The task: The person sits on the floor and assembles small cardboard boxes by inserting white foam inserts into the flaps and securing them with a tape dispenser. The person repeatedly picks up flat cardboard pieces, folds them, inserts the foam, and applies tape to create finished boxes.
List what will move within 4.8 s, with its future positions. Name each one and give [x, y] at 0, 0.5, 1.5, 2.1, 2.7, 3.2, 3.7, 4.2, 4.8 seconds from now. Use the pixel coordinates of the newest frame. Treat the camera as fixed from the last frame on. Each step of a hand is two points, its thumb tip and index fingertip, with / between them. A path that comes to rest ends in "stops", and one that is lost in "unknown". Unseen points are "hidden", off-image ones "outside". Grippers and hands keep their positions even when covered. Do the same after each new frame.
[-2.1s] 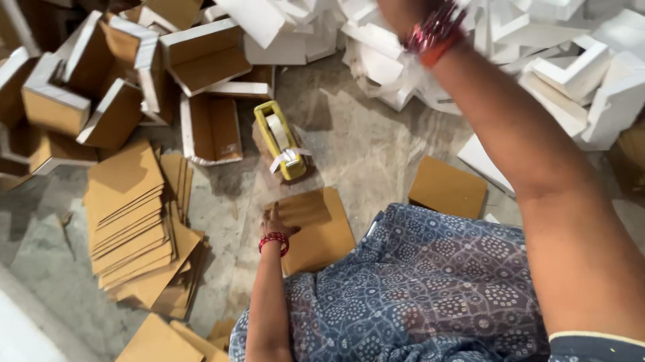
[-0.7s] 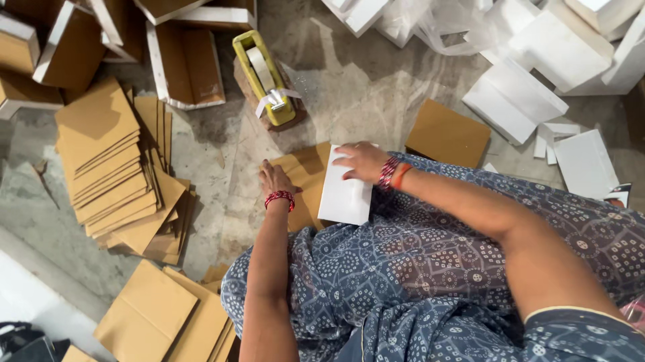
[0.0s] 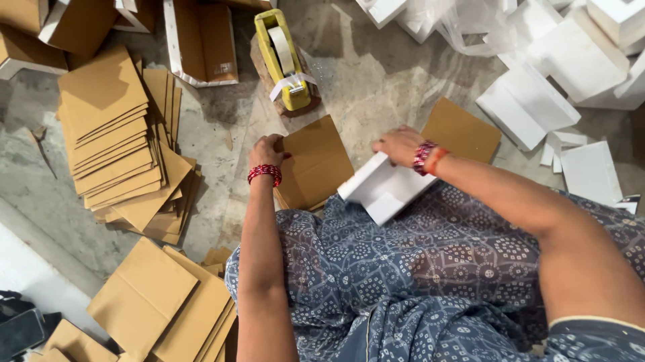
white L-shaped foam insert: [385, 185] [316, 177] [312, 171] [311, 167] [297, 162] [301, 159] [296, 164] [298, 164] [301, 165]
large creased cardboard sheet: [313, 163] [306, 138] [305, 144] [306, 140] [297, 137] [297, 134] [294, 139] [298, 136] [302, 138]
small creased cardboard sheet: [461, 133] [461, 133] [461, 133] [461, 133] [461, 133] [461, 133] [461, 133] [444, 141] [447, 145]
left hand: [289, 154]/[281, 138] [282, 145]/[276, 130] [301, 162]/[290, 150] [298, 168]/[290, 147] [299, 160]/[289, 138] [303, 163]/[293, 141] [295, 166]/[286, 143] stops
right hand: [385, 153]/[386, 158] [339, 157]/[329, 156] [308, 138]/[306, 134] [453, 167]/[466, 121] [439, 142]/[439, 121] [431, 137]/[425, 127] [425, 163]/[433, 126] [432, 126]/[435, 119] [439, 156]/[445, 147]

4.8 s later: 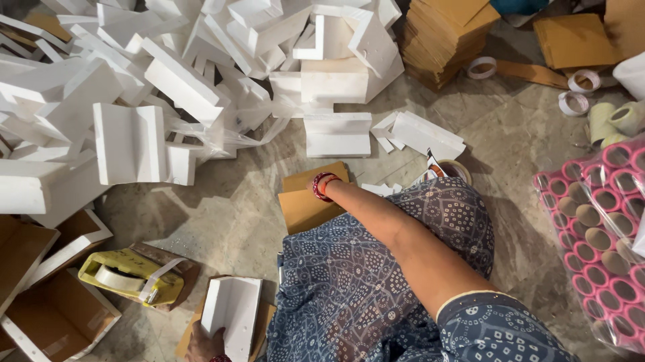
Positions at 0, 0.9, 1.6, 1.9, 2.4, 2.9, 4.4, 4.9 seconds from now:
white L-shaped foam insert: [232, 315] [246, 311] [224, 296] [224, 301] [225, 303] [226, 298] [213, 314] [210, 316]
small creased cardboard sheet: [310, 204] [251, 241] [239, 338] [237, 338] [231, 327] [233, 321] [216, 342] [213, 347]
left hand: [226, 324]/[200, 316] [236, 327]/[216, 322] [229, 313]/[218, 302] [242, 319]/[218, 302] [222, 332]/[212, 322] [231, 326]/[219, 315] [226, 309]/[211, 299] [223, 310]/[209, 301]
right hand: [322, 201]/[321, 191] [271, 216]/[270, 211] [232, 310]/[229, 310] [229, 304]/[224, 304] [244, 256]/[229, 241] [242, 272]/[207, 264] [169, 263]/[184, 256] [245, 293]/[252, 291]

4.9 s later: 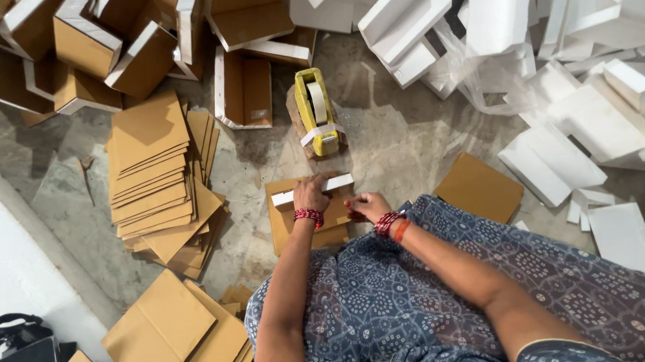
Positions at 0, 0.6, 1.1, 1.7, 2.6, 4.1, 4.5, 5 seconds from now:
white L-shaped foam insert: [319, 188] [320, 190] [317, 193] [316, 201] [339, 169] [365, 177] [360, 182] [370, 182]
large creased cardboard sheet: [324, 177] [321, 178] [321, 181] [317, 190] [338, 161] [364, 170] [350, 177] [377, 172]
small creased cardboard sheet: [331, 209] [333, 210] [334, 210] [331, 218] [347, 195] [379, 195] [364, 204] [363, 208]
left hand: [328, 194]/[328, 179] [326, 196]/[328, 182] [328, 199]/[329, 183] [327, 203]/[327, 191] [313, 180]/[312, 166] [344, 191]/[338, 175] [343, 195]/[335, 182] [341, 194]/[328, 184]
right hand: [350, 201]/[351, 204] [346, 193]/[350, 189] [328, 151]/[327, 155] [338, 180]/[340, 181] [345, 158]/[340, 143] [344, 198]/[341, 198] [336, 159]/[338, 155] [335, 182]/[339, 179]

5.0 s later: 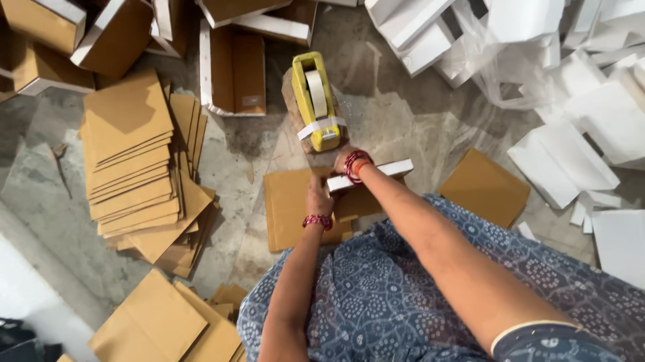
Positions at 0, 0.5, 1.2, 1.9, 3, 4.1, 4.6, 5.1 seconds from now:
white L-shaped foam insert: [371, 175] [370, 178] [329, 159] [310, 170] [316, 174] [324, 165] [356, 169] [366, 161]
large creased cardboard sheet: [378, 165] [356, 175] [318, 158] [310, 162] [317, 165] [323, 155] [353, 163] [366, 154]
small creased cardboard sheet: [363, 201] [370, 202] [345, 185] [335, 187] [337, 191] [328, 187] [361, 190] [380, 180]
left hand: [340, 187]/[327, 176] [344, 189]/[333, 182] [329, 172]/[323, 156] [323, 171]/[329, 155] [326, 177]/[330, 159] [298, 181]/[295, 168] [339, 181]/[334, 163] [339, 176]/[336, 160]
right hand: [334, 174]/[338, 170] [347, 181]/[344, 161] [362, 200]/[359, 204] [344, 156]/[346, 156] [332, 140]/[330, 141] [362, 161]/[350, 145] [323, 116]/[331, 119] [345, 183]/[342, 186]

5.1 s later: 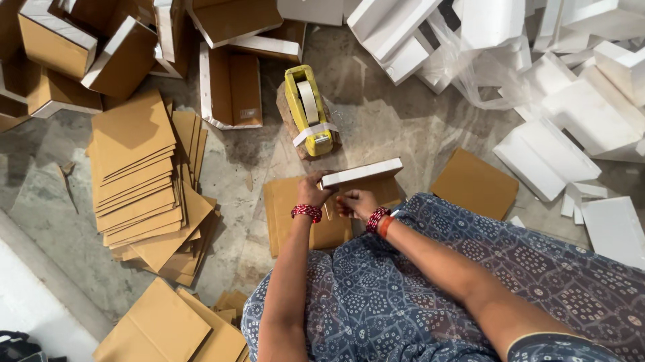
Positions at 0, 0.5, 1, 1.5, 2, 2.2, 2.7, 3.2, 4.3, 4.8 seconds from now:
white L-shaped foam insert: [361, 173] [358, 170] [355, 173] [362, 174] [364, 175] [358, 178] [251, 84] hidden hidden hidden
large creased cardboard sheet: [360, 166] [357, 163] [347, 170] [360, 167] [363, 168] [354, 172] [266, 80] hidden hidden hidden
small creased cardboard sheet: [375, 191] [375, 187] [354, 197] [354, 198] [355, 201] [362, 202] hidden hidden hidden hidden
white L-shaped foam insert: [389, 22] [389, 22] [389, 22] [389, 22] [389, 22] [389, 22] [389, 22] [388, 1] [415, 184] [373, 201]
large creased cardboard sheet: [290, 215] [290, 215] [290, 215] [290, 215] [290, 215] [290, 215] [290, 215] [290, 215] [290, 215] [315, 203]
left hand: [335, 188]/[331, 174] [334, 188]/[326, 176] [334, 186]/[321, 184] [338, 185]/[329, 177] [339, 189]/[333, 176] [343, 191]/[332, 181] [304, 223]/[287, 194] [318, 214]/[284, 177] [317, 203]/[288, 180] [292, 181]/[283, 179]
right hand: [341, 196]/[339, 198] [340, 197]/[338, 198] [320, 149]/[319, 152] [324, 168]/[332, 166] [335, 166]/[339, 165] [350, 181]/[348, 165] [332, 96]/[325, 74] [393, 41]/[428, 23] [436, 179]/[419, 158] [393, 194]/[379, 184]

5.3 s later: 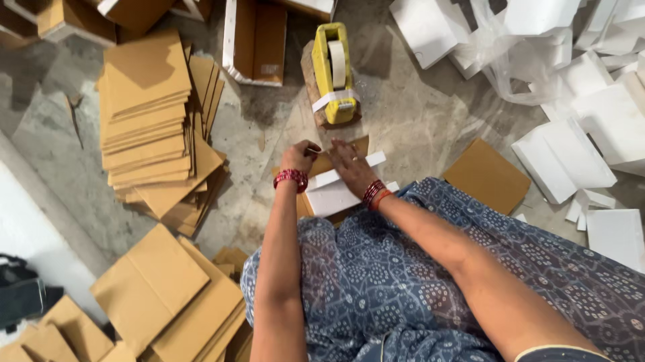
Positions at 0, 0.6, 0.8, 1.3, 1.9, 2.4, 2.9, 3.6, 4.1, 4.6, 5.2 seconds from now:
white L-shaped foam insert: [341, 186] [348, 184] [350, 181] [345, 181] [348, 179] [355, 173] [351, 176] [350, 176] [339, 177] [340, 167] [346, 165]
large creased cardboard sheet: [333, 159] [339, 159] [345, 158] [338, 163] [343, 161] [351, 151] [348, 154] stops
small creased cardboard sheet: [487, 178] [487, 178] [487, 178] [487, 178] [487, 178] [487, 178] [487, 178] [474, 179] [398, 198] [340, 196] [353, 185]
left hand: [312, 157]/[314, 148] [317, 175]/[322, 168] [315, 179]/[321, 171] [309, 193]/[301, 174] [320, 194]/[316, 165] [321, 170]/[326, 155] [319, 170]/[325, 156] [322, 172]/[326, 157] [322, 175]/[328, 160] [329, 179]/[334, 159] [324, 174]/[328, 163]
right hand: [344, 169]/[329, 152] [337, 173]/[328, 151] [367, 174]/[370, 137] [361, 167]/[366, 156] [361, 167]/[372, 151] [474, 146]/[482, 133] [461, 194]/[487, 154] [483, 182]/[493, 172] [397, 194]/[389, 168] [347, 177]/[347, 176] [381, 165]/[387, 143]

